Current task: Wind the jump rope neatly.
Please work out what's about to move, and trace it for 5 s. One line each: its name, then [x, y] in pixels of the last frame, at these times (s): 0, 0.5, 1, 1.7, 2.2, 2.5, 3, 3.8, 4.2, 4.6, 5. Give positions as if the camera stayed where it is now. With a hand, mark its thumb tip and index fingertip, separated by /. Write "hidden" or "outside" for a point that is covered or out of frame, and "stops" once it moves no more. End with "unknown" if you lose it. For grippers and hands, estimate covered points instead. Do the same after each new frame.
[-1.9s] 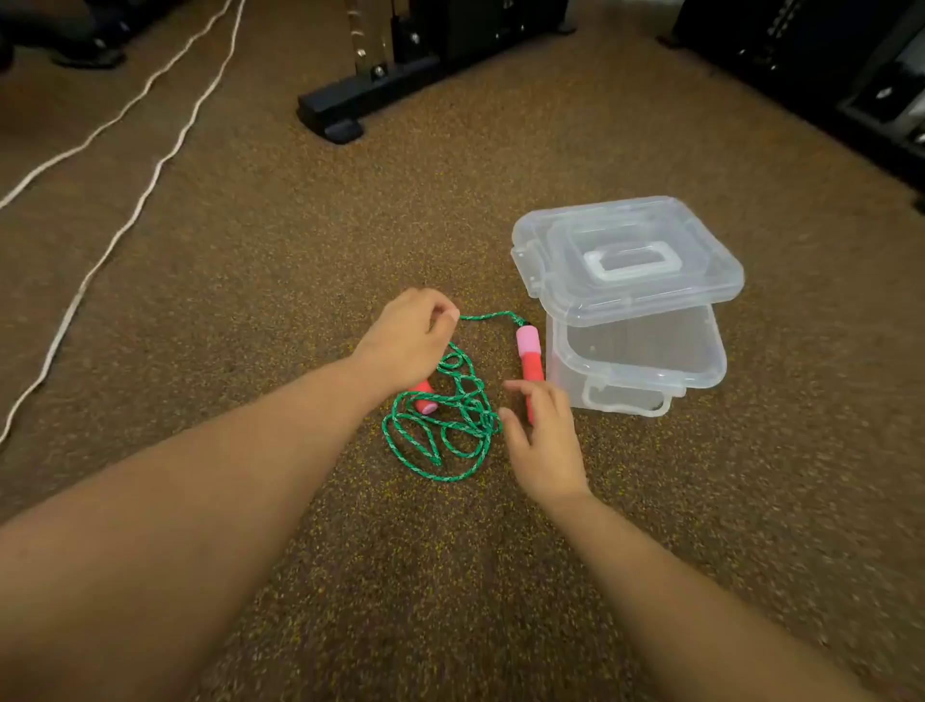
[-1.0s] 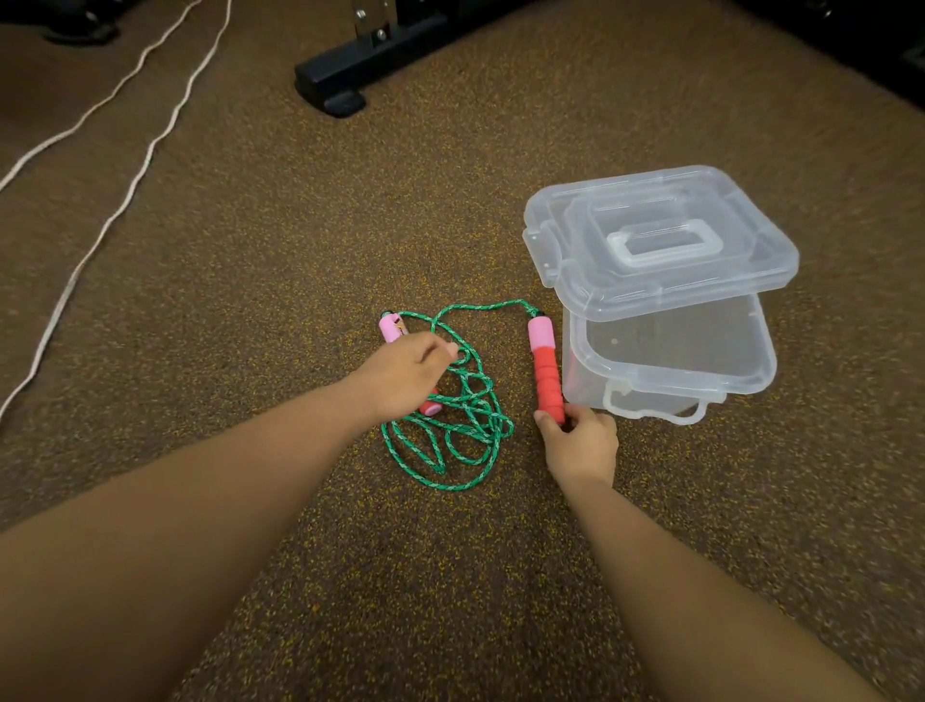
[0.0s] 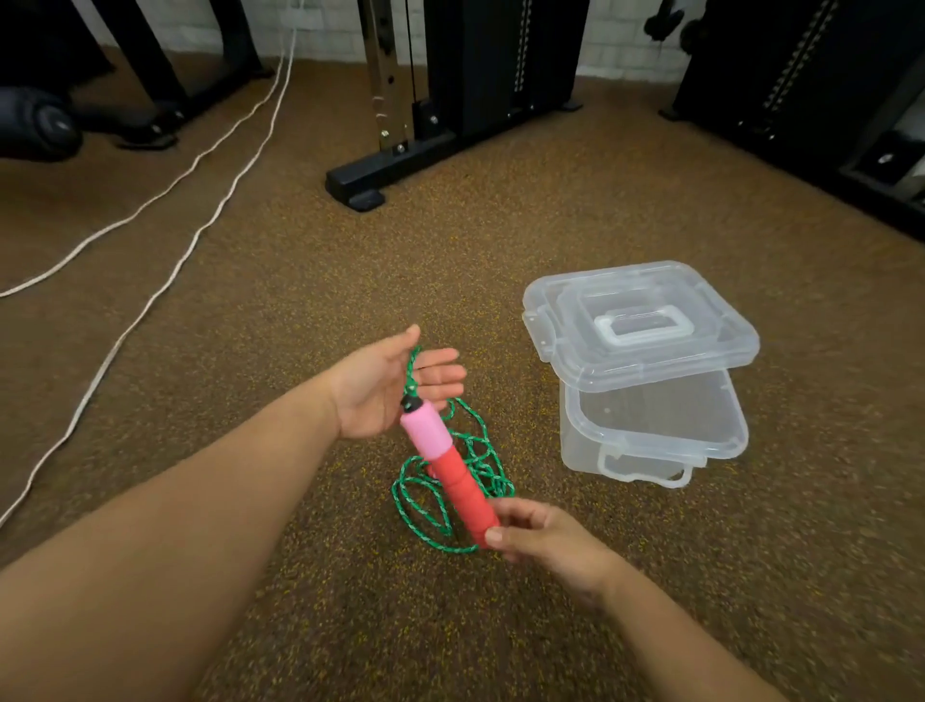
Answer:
green jump rope with red and pink handles: [448, 463] [447, 467] [451, 466] [446, 433] [441, 449] [444, 456] [437, 414] [434, 444] [441, 416] [437, 410] [433, 418]
left hand: [420, 329]/[460, 361] [474, 363]/[495, 386] [475, 349]/[469, 379] [450, 312]/[478, 307] [461, 308]/[510, 384] [507, 334]/[539, 423] [423, 265]/[456, 278] [491, 298]/[534, 414] [454, 262]/[498, 276] [439, 241]/[483, 293] [462, 261]/[523, 400]
right hand: [484, 545]/[472, 515] [516, 398]/[508, 363] [473, 420]/[477, 364] [467, 429]/[473, 450] [507, 319]/[500, 355] [535, 305]/[528, 341] [464, 411]/[467, 451] [532, 294]/[524, 329] [485, 377]/[477, 419] [451, 370]/[455, 401] [525, 285]/[515, 322]

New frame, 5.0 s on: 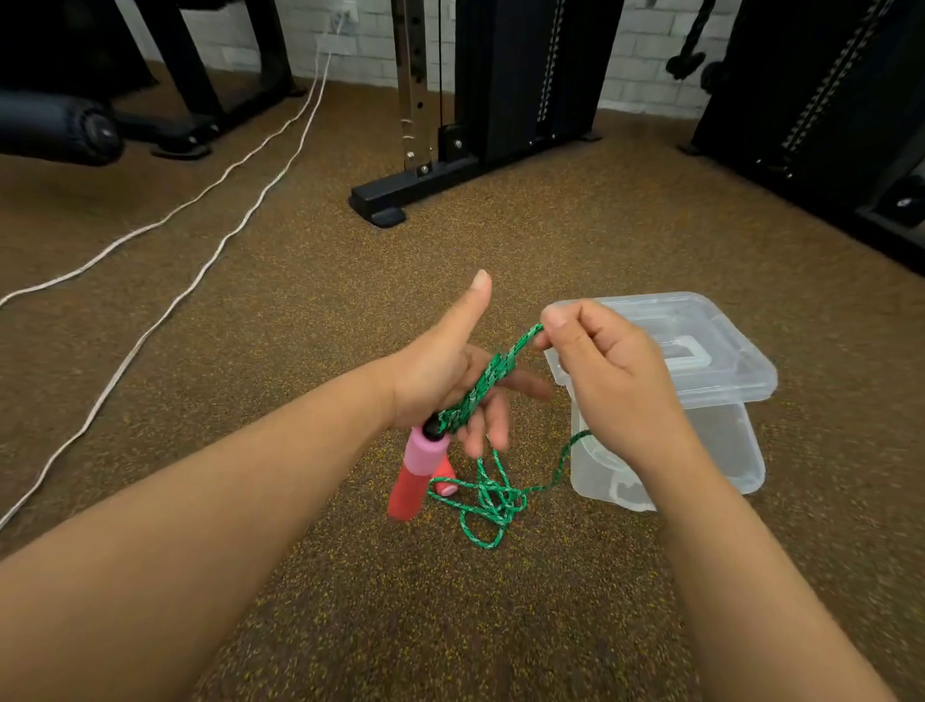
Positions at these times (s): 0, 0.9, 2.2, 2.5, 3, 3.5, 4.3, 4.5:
green jump rope with red and pink handles: [455, 434] [453, 416] [457, 391] [468, 405] [459, 435] [456, 425] [459, 392] [461, 415]
left hand: [489, 282]/[543, 422] [470, 272]/[477, 302] [471, 247]/[515, 272] [515, 267]/[559, 339] [545, 361]/[531, 404] [497, 292]/[475, 331] [472, 261]/[513, 323] [516, 285]/[507, 400]
right hand: [552, 308]/[539, 344] [479, 397]/[485, 437] [480, 386]/[475, 427] [519, 372]/[511, 403] [553, 335]/[563, 377] [541, 346]/[526, 381] [478, 390]/[478, 420] [508, 335]/[511, 375]

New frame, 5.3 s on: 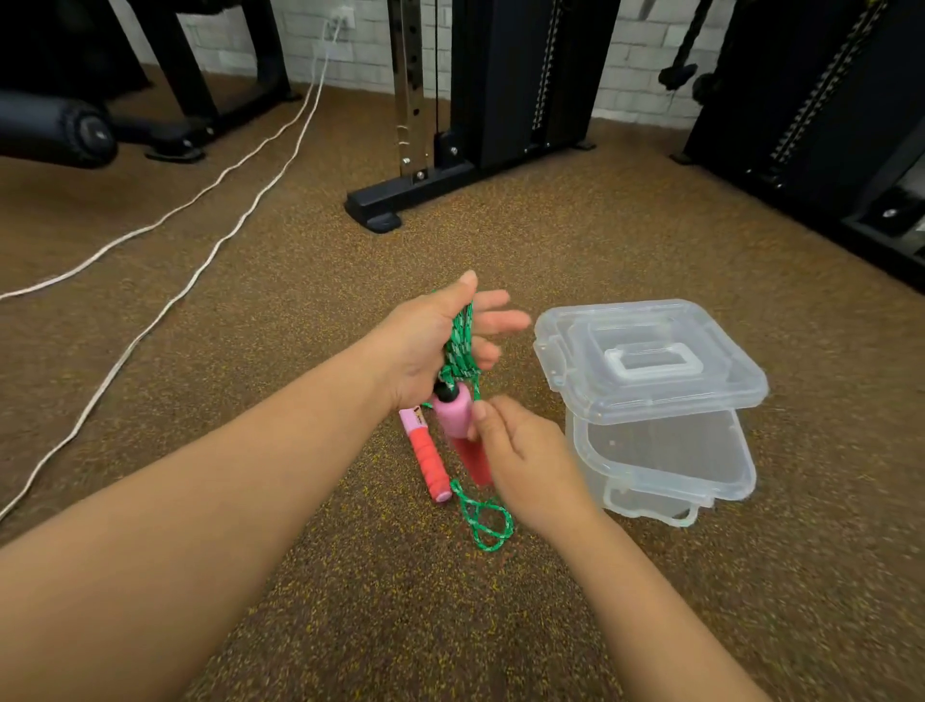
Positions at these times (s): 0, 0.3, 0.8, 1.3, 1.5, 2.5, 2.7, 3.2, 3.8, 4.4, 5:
green jump rope with red and pink handles: [454, 391] [444, 387] [449, 417] [445, 376] [429, 378] [450, 394] [454, 384] [435, 409] [447, 371] [431, 371] [455, 368]
left hand: [479, 276]/[514, 301] [468, 265]/[500, 319] [522, 300]/[538, 447] [461, 260]/[494, 286] [453, 272]/[467, 301] [477, 283]/[509, 306] [478, 284]/[498, 303] [515, 305]/[508, 361] [502, 353]/[495, 379] [487, 295]/[473, 323] [475, 253]/[517, 282]
right hand: [479, 404]/[474, 436] [467, 379]/[468, 411] [547, 323]/[541, 370] [496, 393]/[487, 435] [470, 394]/[467, 431] [503, 387]/[497, 429] [482, 399]/[478, 436] [500, 383]/[500, 400] [544, 353]/[544, 353] [558, 340]/[558, 347] [500, 389]/[502, 434]

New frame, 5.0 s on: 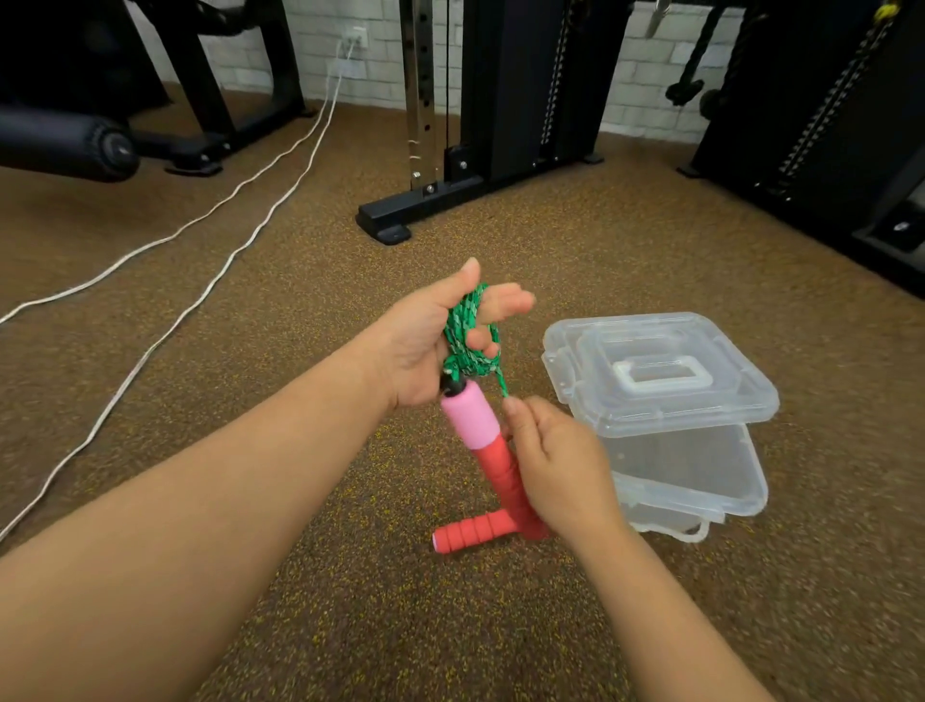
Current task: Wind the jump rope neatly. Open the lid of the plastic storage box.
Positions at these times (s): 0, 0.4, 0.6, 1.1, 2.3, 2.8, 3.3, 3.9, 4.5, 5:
green jump rope with red and pink handles: [465, 379] [479, 380] [480, 396] [463, 357] [492, 435] [504, 429] [538, 396] [539, 396] [554, 394] [568, 421]
left hand: [486, 266]/[527, 295] [513, 274]/[535, 372] [526, 299]/[526, 426] [467, 225]/[503, 261] [499, 255]/[487, 368] [513, 408]/[532, 390] [508, 339]/[536, 317] [515, 344]/[538, 334] [534, 344]/[555, 335] [552, 373]/[575, 363]
right hand: [510, 400]/[511, 445] [496, 383]/[493, 418] [551, 332]/[546, 381] [529, 381]/[523, 429] [505, 403]/[483, 370] [516, 414]/[512, 403] [539, 386]/[548, 367] [498, 461]/[505, 424] [744, 348]/[741, 334] [762, 374]/[782, 366]

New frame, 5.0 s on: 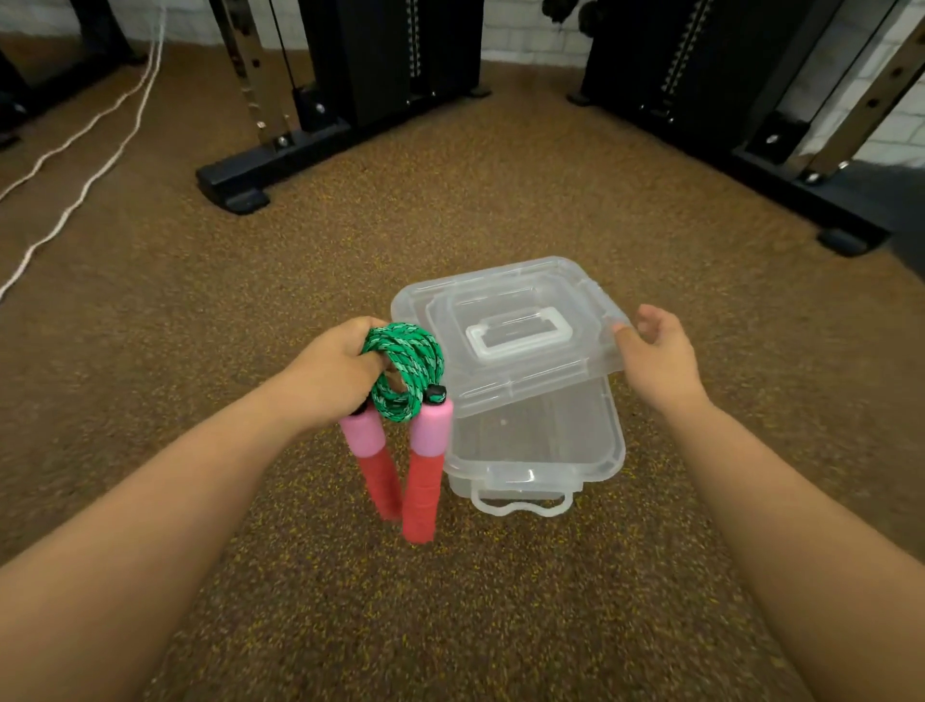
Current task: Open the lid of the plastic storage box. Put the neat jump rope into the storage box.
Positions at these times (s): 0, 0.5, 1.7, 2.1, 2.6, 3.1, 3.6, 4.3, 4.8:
green jump rope with red and pink handles: [403, 410] [426, 409] [223, 455] [261, 466] [259, 439] [395, 311] [509, 332] [519, 380] [513, 391]
clear plastic lid with handle: [516, 333] [521, 328] [295, 507] [312, 523] stops
left hand: [377, 356]/[404, 339] [403, 352]/[428, 339] [231, 400]/[257, 394] [263, 415]/[285, 412] [269, 386]/[292, 380] [386, 255]/[402, 241] [502, 304]/[506, 287] [507, 363]/[500, 358] [498, 370]/[489, 373]
right hand: [616, 320]/[641, 306] [624, 335]/[633, 326] [363, 470]/[383, 441] [386, 492]/[405, 460] [251, 472]/[273, 444] [388, 402]/[385, 353] [482, 395]/[488, 365] [520, 416]/[542, 393] [523, 427]/[543, 370]

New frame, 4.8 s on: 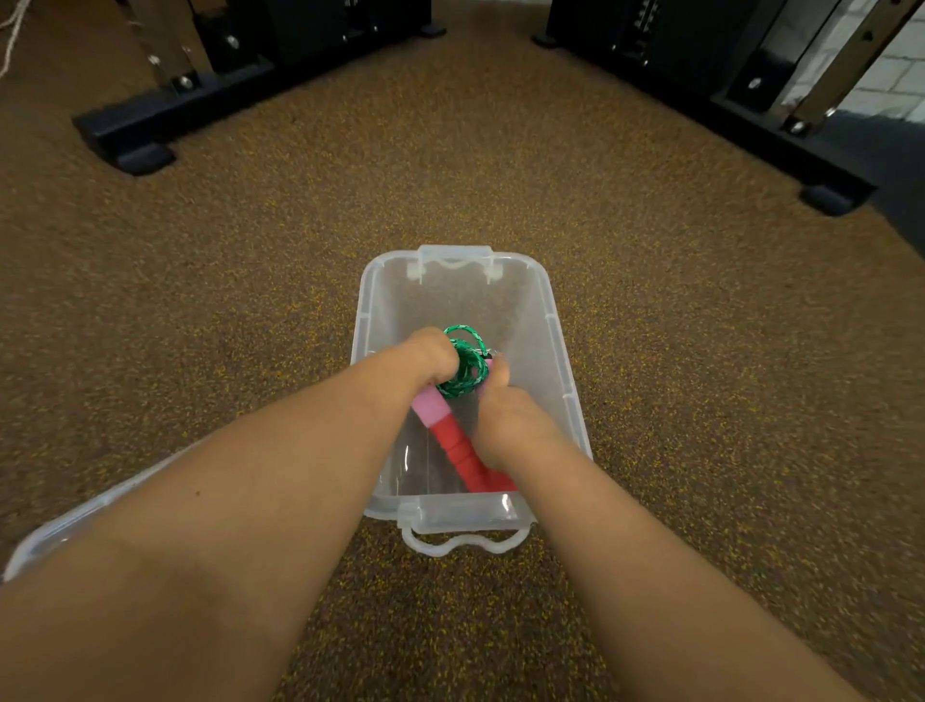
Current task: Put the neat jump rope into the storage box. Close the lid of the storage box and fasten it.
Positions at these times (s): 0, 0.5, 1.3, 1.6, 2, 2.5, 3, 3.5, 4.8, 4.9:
green jump rope with red and pink handles: [460, 388] [465, 404] [448, 417] [437, 452] [406, 599] [377, 650] [310, 687] stops
clear plastic lid with handle: [79, 524] [79, 524] [79, 524] [79, 524] [79, 524] [79, 524] [79, 524] [121, 610] [35, 571] [14, 562]
clear plastic storage box: [465, 394] [465, 394] [462, 394] [450, 432] [430, 582] [429, 600] [427, 589] stops
left hand: [444, 360]/[436, 363] [435, 413]/[428, 341] [366, 389]/[341, 305] [349, 404]/[351, 382] [314, 557]/[338, 517] [316, 560]/[324, 508] [149, 489]/[152, 442] [134, 528]/[150, 466] [17, 503]/[38, 515] [1, 495]/[26, 507]
right hand: [474, 430]/[498, 358] [475, 453]/[477, 377] [562, 375]/[580, 313] [556, 414]/[550, 400] [541, 562]/[559, 505] [515, 534]/[556, 454] [156, 537]/[175, 423] [106, 675]/[190, 563] [74, 597]/[122, 467] [80, 560]/[112, 433]

